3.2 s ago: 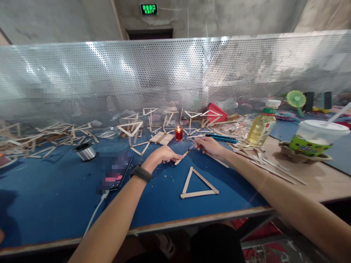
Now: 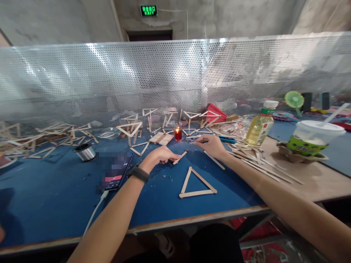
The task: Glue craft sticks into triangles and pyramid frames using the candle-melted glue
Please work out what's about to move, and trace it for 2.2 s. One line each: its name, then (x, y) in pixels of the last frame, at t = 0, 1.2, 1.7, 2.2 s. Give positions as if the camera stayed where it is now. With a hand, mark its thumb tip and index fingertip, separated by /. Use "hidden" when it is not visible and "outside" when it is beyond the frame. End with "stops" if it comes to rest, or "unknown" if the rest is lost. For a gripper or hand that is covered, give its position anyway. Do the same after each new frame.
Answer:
translucent glue stick: (195, 143) (195, 152) stops
wooden craft stick: (180, 158) (180, 151) stops
wooden craft stick: (214, 160) (218, 162) (204, 146) (193, 147)
left hand: (185, 156)/(174, 163) (183, 151)/(182, 151) (183, 146)/(182, 149) (185, 146)/(183, 149)
right hand: (194, 143)/(197, 145) (210, 159)/(221, 158) (196, 144)/(202, 146) (189, 143)/(190, 148)

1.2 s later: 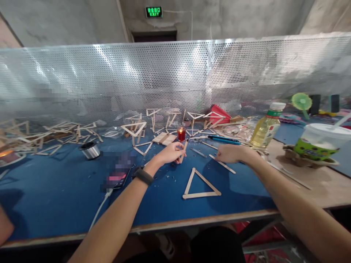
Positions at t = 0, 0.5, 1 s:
wooden craft stick: (222, 164) (208, 147) (197, 147)
right hand: (214, 160)/(225, 160) (200, 145)/(206, 147) (193, 143)/(194, 148)

